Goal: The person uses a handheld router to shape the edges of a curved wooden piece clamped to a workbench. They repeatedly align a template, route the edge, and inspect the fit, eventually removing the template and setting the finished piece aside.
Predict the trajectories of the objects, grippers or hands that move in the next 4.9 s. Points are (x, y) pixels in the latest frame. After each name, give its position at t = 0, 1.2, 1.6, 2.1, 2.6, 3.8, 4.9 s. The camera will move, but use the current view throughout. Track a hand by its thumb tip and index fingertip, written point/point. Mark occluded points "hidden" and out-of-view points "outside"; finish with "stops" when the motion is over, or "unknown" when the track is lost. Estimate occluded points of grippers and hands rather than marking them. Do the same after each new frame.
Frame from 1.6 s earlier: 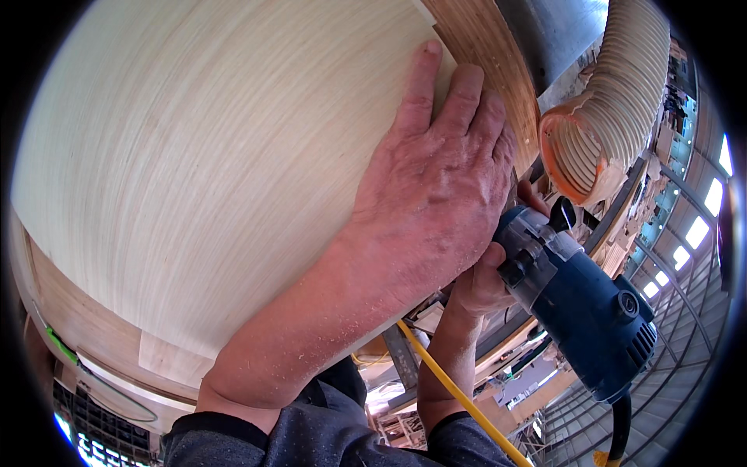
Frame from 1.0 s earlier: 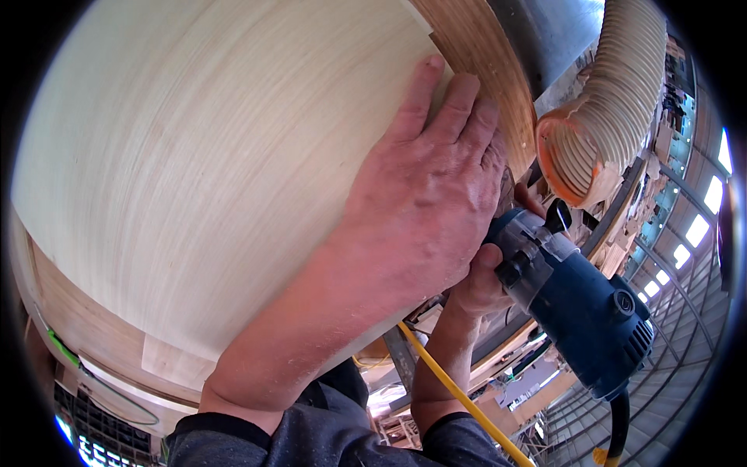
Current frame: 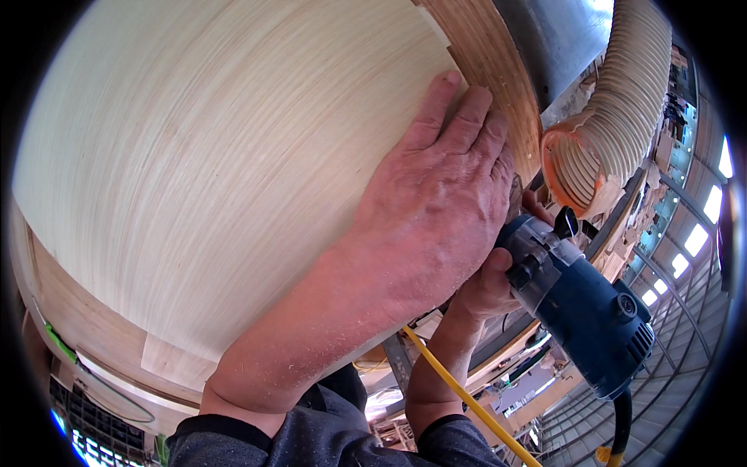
blue handheld router with yellow cord: (575, 302) (582, 294) (583, 292) (585, 291) (586, 288) (587, 286) (587, 282)
right hand: (499, 244)/(565, 231) (502, 233)/(571, 221) (503, 234)/(569, 220) (507, 234)/(569, 217) (510, 234)/(569, 213) (509, 230)/(577, 211) (509, 222)/(573, 205)

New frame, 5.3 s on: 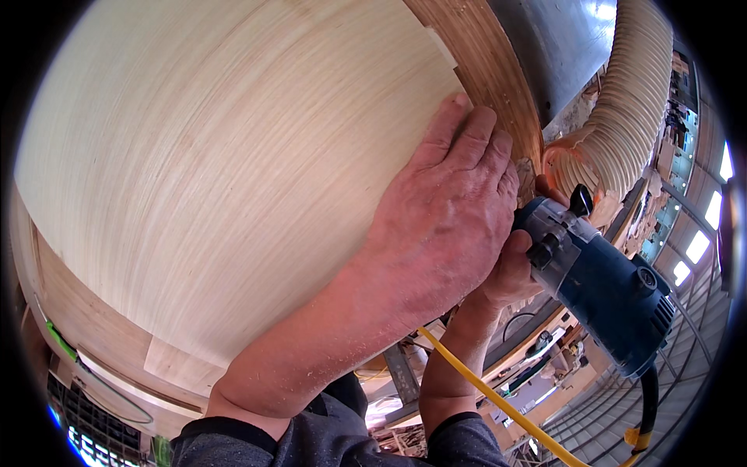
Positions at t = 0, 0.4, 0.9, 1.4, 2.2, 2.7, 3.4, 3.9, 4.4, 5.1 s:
blue handheld router with yellow cord: (593, 283) (595, 280) (600, 276) (601, 268) (609, 255) (625, 269) (553, 417) (530, 421) (516, 416) (505, 402)
pale curved wooden panel: (240, 175) (241, 175) (244, 174) (246, 172) (242, 165) (188, 154) stops
left hand: (496, 206)/(498, 165) (495, 206)/(497, 165) (505, 208)/(511, 137) (508, 208)/(512, 130) (504, 198)/(528, 113) (456, 188)/(514, 79) (503, 243)/(536, 189) (506, 408)/(515, 384) (501, 399)/(506, 389) (503, 378)/(504, 368)
right hand: (518, 226)/(573, 206) (516, 220)/(570, 197) (515, 214)/(573, 192) (513, 209)/(560, 182) (511, 188)/(549, 175) (510, 187)/(584, 174) (508, 369)/(547, 354) (479, 379)/(508, 371) (476, 392)/(499, 387) (470, 388)/(484, 384)

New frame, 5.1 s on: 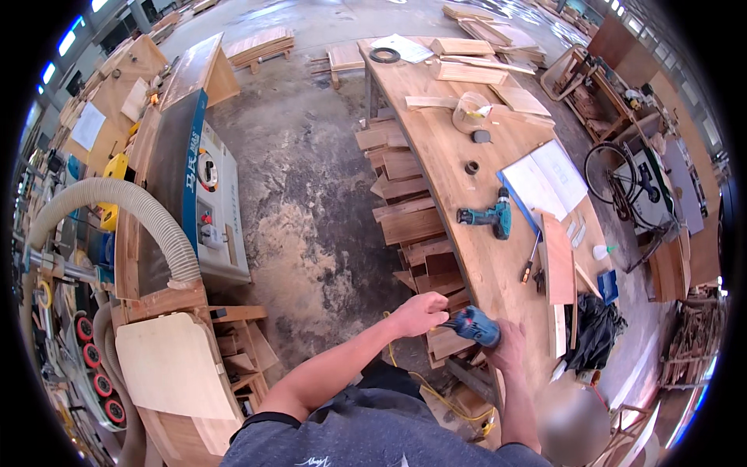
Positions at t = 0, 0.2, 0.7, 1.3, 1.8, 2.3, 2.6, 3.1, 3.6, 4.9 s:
blue handheld router with yellow cord: (479, 327) (509, 323) (523, 322) (513, 320) hidden hidden hidden hidden hidden hidden
pale curved wooden panel: (170, 368) (170, 368) (170, 368) (170, 368) (185, 361) (166, 370) (159, 366) (128, 300) (176, 171) (308, 37)
left hand: (441, 315)/(442, 304) (380, 306)/(379, 298) (281, 347)/(279, 343) (189, 391)/(185, 392) (196, 403)/(203, 406) (173, 404)/(181, 403) (166, 402)/(175, 395) (151, 380)/(154, 366) (159, 248)/(161, 240) (278, 50)/(284, 52)
right hand: (486, 345)/(496, 324) (512, 345)/(524, 328) (527, 344)/(539, 330) (407, 311)/(413, 294) (243, 354)/(245, 338) (211, 340)/(218, 336) (175, 339)/(181, 336) (155, 247)/(157, 244) (258, 119)/(253, 123) (340, 19)/(337, 26)

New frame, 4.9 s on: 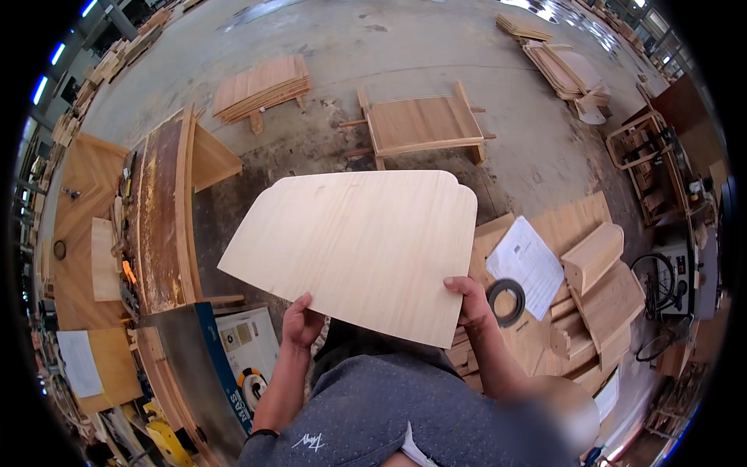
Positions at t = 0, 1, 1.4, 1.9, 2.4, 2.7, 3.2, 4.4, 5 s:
pale curved wooden panel: (360, 245) (407, 106) (415, 97) (429, 126) (419, 133) (418, 134) (424, 136) stops
left hand: (307, 295)/(317, 281) (380, 151)/(385, 151) (407, 142)/(411, 142) (415, 152)/(410, 160) (370, 154)/(362, 158) (371, 149)/(365, 153) (384, 160)/(370, 163) (194, 126)/(183, 115) (188, 138)/(176, 132)
right hand: (447, 283)/(431, 261) (432, 96)/(433, 99) (450, 89)/(446, 91) (487, 122)/(485, 121) (474, 133)/(486, 130) (473, 135)/(481, 135) (462, 152)/(471, 149) (331, 117)/(334, 120) (306, 82)/(317, 79)

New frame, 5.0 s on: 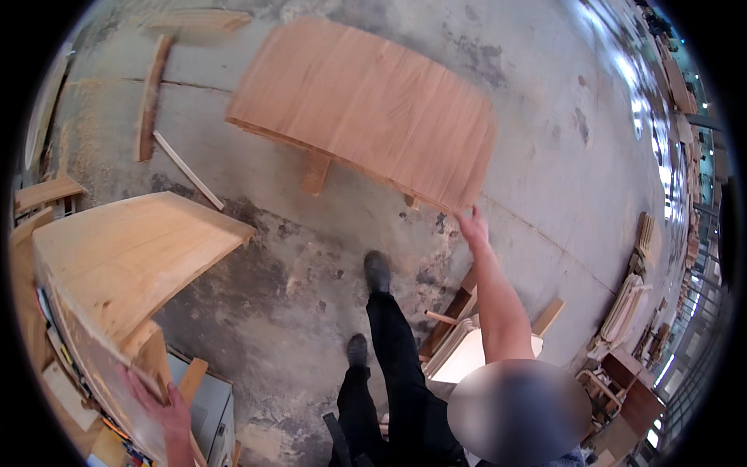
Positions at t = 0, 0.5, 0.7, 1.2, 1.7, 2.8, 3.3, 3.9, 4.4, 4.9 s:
reddish-brown curved wooden panel: (364, 111) (363, 110) (364, 113) (355, 124) (337, 98) (335, 440) (273, 448) outside outside outside
left hand: (163, 380)/(127, 364) (164, 393)/(129, 388) (161, 395)/(131, 390) (160, 395)/(126, 381) (183, 380)/(150, 361) (318, 457)/(301, 451) outside outside outside outside
right hand: (457, 211)/(475, 208) (444, 188)/(461, 194) (440, 198)/(454, 204) (415, 197)/(408, 201) (421, 187)/(423, 173) outside outside outside outside outside

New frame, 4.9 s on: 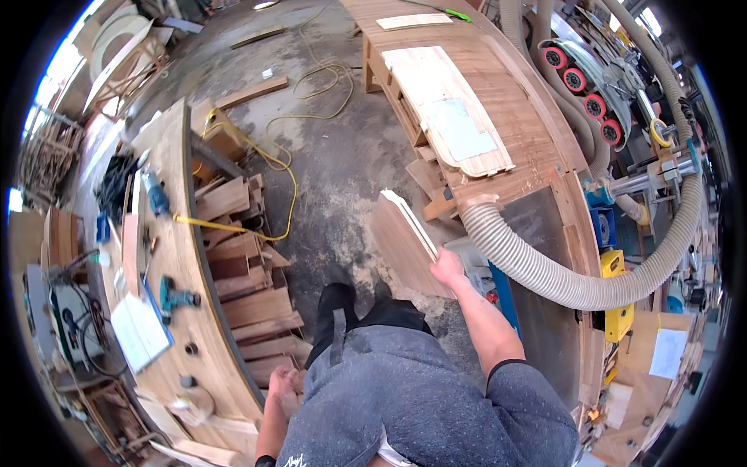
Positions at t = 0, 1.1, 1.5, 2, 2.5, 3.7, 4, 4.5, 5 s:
reddish-brown curved wooden panel: (404, 243) (411, 193) (409, 192) (407, 201) (395, 221) (234, 134) (200, 105) (385, 85) (487, 89)
reddish-brown curved wooden panel: (414, 229) (424, 183) (419, 192) (419, 192) (419, 192) (419, 192) (419, 192) (419, 192) hidden
left hand: (295, 371)/(291, 368) (256, 132)/(257, 133) (276, 92)/(274, 95) (328, 47)/(330, 49) (327, 57)/(329, 59) (337, 154)/(305, 184) (315, 104)/(299, 152) (380, 52)/(403, 83) (465, 58)/(476, 76)
right hand: (434, 264)/(437, 258) (418, 216)/(443, 208) (407, 203)/(425, 215) (439, 193)/(439, 199) (397, 214)/(394, 224) (146, 119)/(165, 110) (120, 104)/(126, 98) (174, 179)/(206, 204) (457, 123)/(468, 140)

